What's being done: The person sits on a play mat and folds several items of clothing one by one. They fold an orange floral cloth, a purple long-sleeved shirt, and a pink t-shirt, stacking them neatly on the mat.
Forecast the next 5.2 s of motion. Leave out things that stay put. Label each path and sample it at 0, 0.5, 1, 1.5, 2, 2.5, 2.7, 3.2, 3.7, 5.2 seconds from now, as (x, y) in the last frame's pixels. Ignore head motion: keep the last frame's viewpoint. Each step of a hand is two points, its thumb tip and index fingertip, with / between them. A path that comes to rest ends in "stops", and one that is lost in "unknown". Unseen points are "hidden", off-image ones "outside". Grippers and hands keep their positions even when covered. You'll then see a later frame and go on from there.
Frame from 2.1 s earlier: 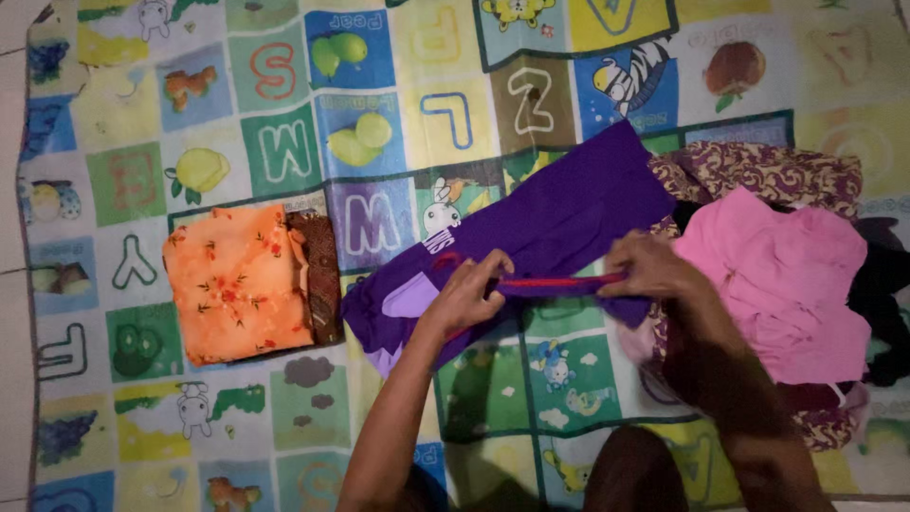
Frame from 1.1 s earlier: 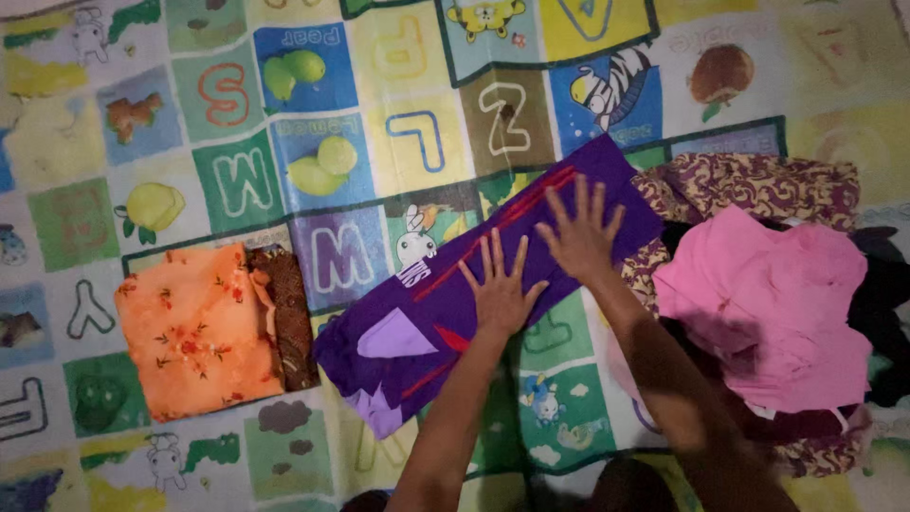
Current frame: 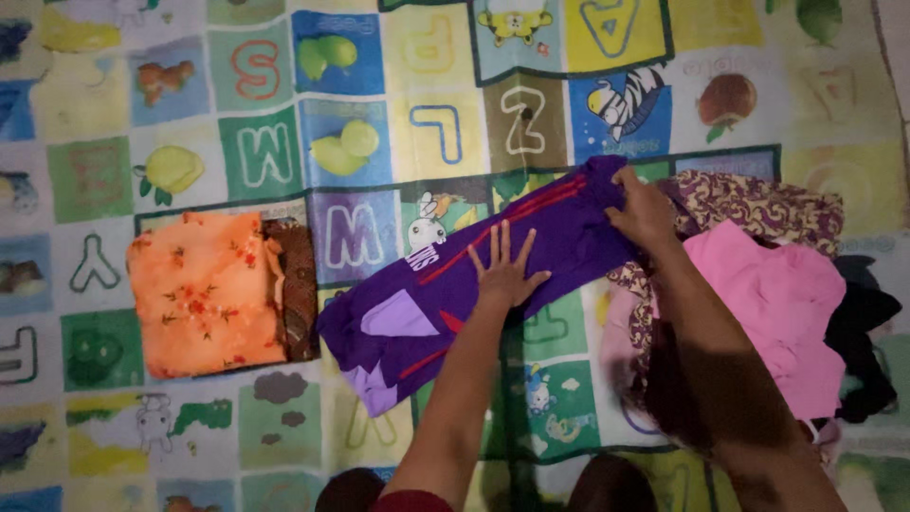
purple long-sleeved shirt: (476, 280) (454, 301) (447, 302) (446, 305) (457, 294) (448, 294) (441, 290) (476, 297) (468, 295) (419, 332)
left hand: (548, 273)/(531, 231) (456, 273)/(472, 267) (438, 291)/(417, 257) (519, 216)/(495, 208) (526, 197)/(521, 189) (520, 256)/(493, 228) (517, 267)/(480, 241) (522, 308)/(489, 252) (520, 341)/(502, 306) (372, 333)/(340, 315)
right hand: (605, 209)/(617, 179) (471, 335)/(459, 300) (527, 273)/(550, 251) (556, 285)/(558, 284) (577, 276)/(581, 277) (528, 256)/(528, 220) (520, 244)/(521, 207) (594, 292)/(604, 271) (576, 264)/(577, 253) (459, 326)/(471, 294)

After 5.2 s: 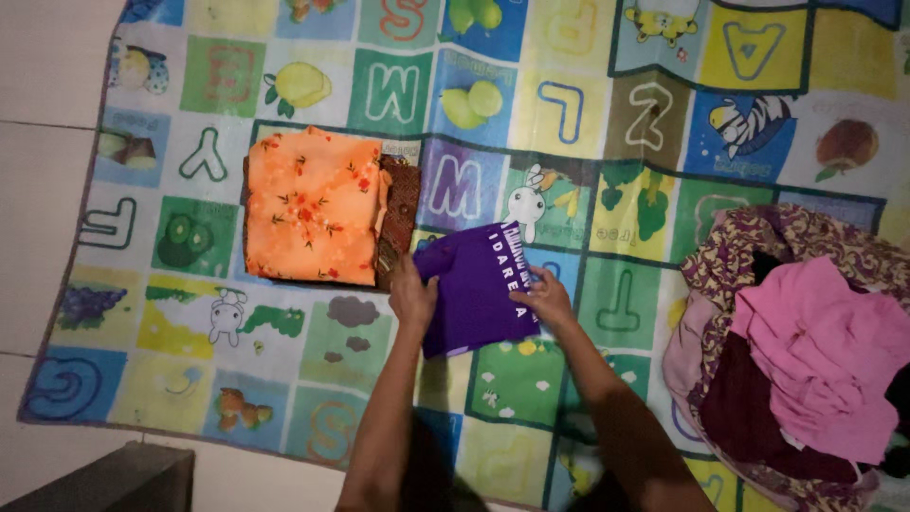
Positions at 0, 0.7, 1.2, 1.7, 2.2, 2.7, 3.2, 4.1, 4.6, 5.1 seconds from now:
purple long-sleeved shirt: (476, 289) (547, 186) (532, 251) (528, 254) (526, 247) (526, 290) (436, 280) (270, 226) (316, 222) (316, 222)
left hand: (436, 276)/(412, 251) (497, 209)/(506, 198) (495, 294)/(496, 269) (527, 231)/(518, 193) (485, 249)/(460, 223) (486, 305)/(479, 301) (367, 281)/(364, 263) (247, 224)/(209, 193) (269, 235)/(230, 205) (574, 300)/(565, 279)
right hand: (513, 295)/(527, 269) (561, 256)/(552, 220) (546, 308)/(550, 278) (537, 246)/(557, 209) (553, 265)/(588, 240) (562, 314)/(562, 307) (483, 300)/(477, 284) (269, 259)/(267, 210) (318, 293)/(322, 244) (633, 310)/(636, 280)

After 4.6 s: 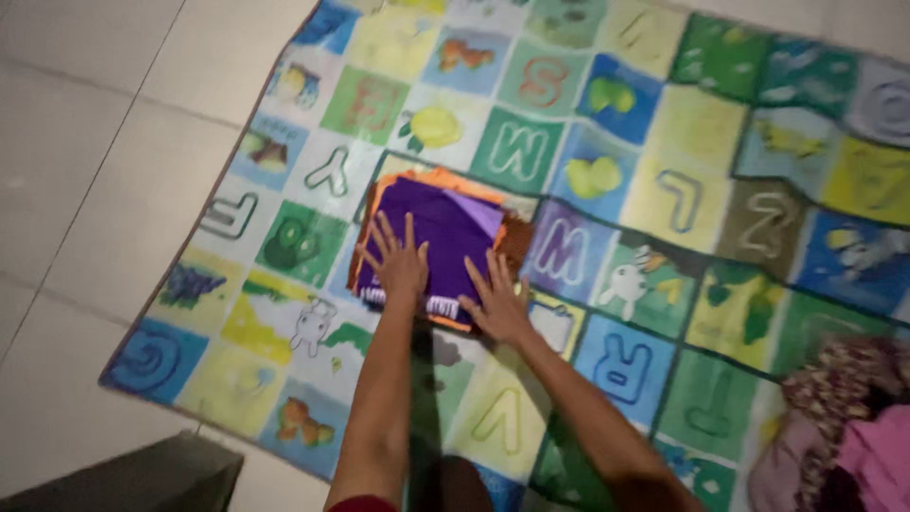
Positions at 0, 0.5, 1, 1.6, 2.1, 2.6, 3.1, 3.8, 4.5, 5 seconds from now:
pink t-shirt: (879, 462) (879, 462) outside (906, 474) (907, 451) (796, 432) (732, 393) (734, 387) (766, 453) (721, 392)
left hand: (429, 244)/(408, 213) (695, 351)/(683, 332) outside outside (883, 388)/(886, 391) outside outside (707, 481)/(691, 484) outside outside
right hand: (462, 299)/(472, 260) (755, 368)/(752, 346) outside outside outside outside (813, 487)/(784, 491) outside outside outside/(856, 488)

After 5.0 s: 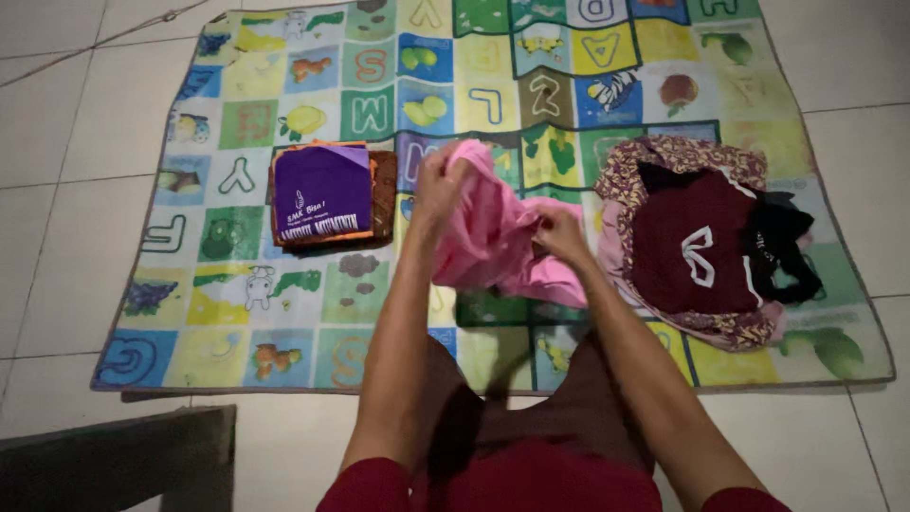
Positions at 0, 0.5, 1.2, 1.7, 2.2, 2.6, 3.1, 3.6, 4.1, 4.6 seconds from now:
pink t-shirt: (491, 228) (534, 229) (544, 187) (550, 231) (522, 229) (542, 225) (544, 226) (506, 203) (533, 181) (507, 204)
left hand: (462, 157)/(468, 144) (526, 200)/(515, 165) (500, 224)/(484, 187) (488, 197)/(496, 178) (488, 203)/(479, 160) (514, 223)/(510, 208) (498, 188)/(501, 175) (336, 123)/(345, 126) (397, 173)/(395, 166) (366, 156)/(363, 152)
right hand: (531, 226)/(525, 209) (521, 180)/(539, 169) (617, 114)/(605, 128) (598, 163)/(580, 130) (559, 173)/(563, 174) (575, 159)/(564, 155) (582, 171)/(569, 155) (642, 124)/(642, 127) (725, 65)/(727, 46) (686, 149)/(671, 138)

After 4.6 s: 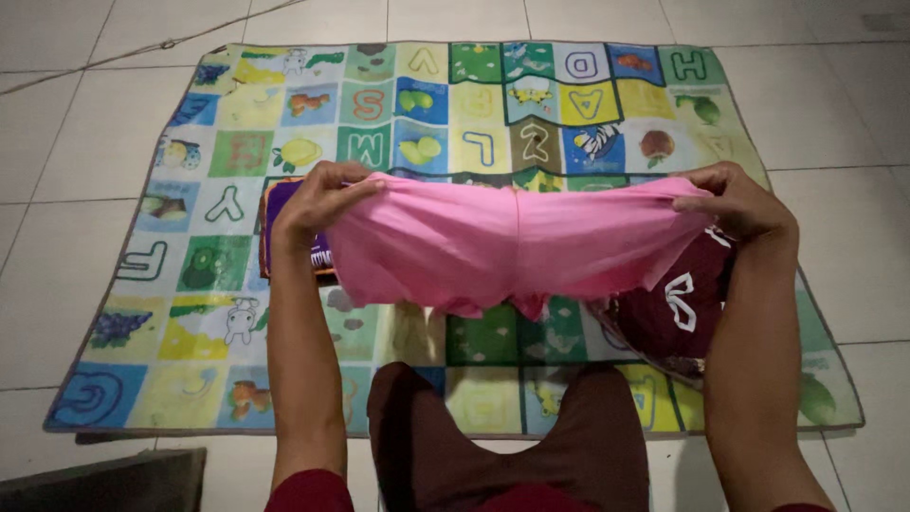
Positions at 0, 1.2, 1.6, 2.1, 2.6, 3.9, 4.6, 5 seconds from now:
pink t-shirt: (515, 242) (544, 243) (646, 36) (538, 189) (521, 238) (522, 247) (516, 246) (515, 250)
left hand: (385, 191)/(381, 188) (452, 156)/(453, 159) outside (400, 165)/(397, 167) (459, 287)/(459, 273) (523, 357)/(529, 347) (480, 313)/(480, 313) (476, 336)/(479, 333)
right hand: (680, 200)/(665, 189) (637, 177)/(651, 178) (816, 7)/(806, 24) (501, 279)/(490, 266) (488, 328)/(486, 318) (592, 303)/(594, 301) (569, 306)/(574, 316) (597, 283)/(600, 287)

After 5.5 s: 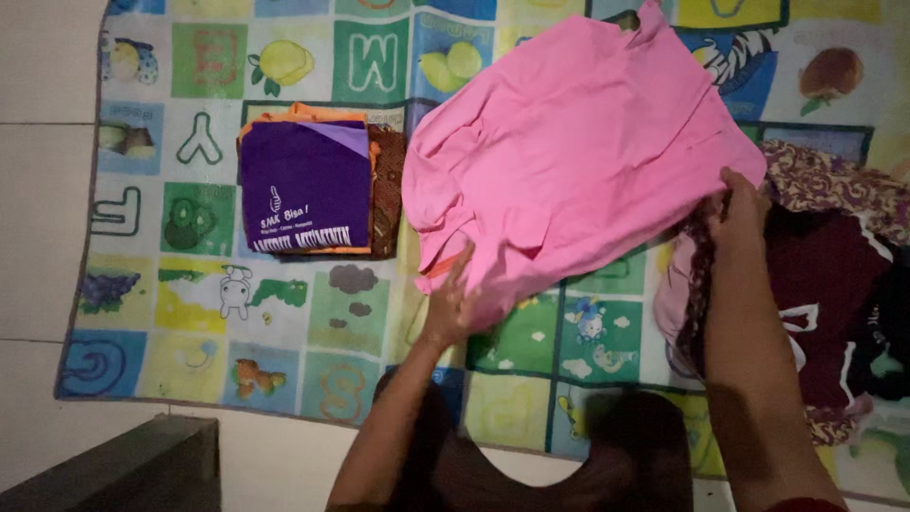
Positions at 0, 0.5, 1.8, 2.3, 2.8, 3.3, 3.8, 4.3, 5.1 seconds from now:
pink t-shirt: (572, 159) (557, 148) (571, 177) (568, 186) (558, 174) (572, 151) (550, 160) (554, 161) (590, 160)
left hand: (475, 286)/(471, 252) (458, 249)/(448, 237) (667, 221)/(672, 197) (657, 224)/(666, 200) (645, 230)/(654, 210) (420, 237)/(407, 225) (443, 269)/(425, 243) (456, 277)/(452, 258) (542, 289)/(548, 258)
right hand: (723, 168)/(722, 176) (556, 213)/(552, 201) (718, 183)/(726, 151) (742, 132)/(737, 145) (702, 153)/(727, 127) (472, 202)/(471, 183) (475, 197)/(476, 190) (569, 145)/(562, 131) (598, 197)/(621, 163)

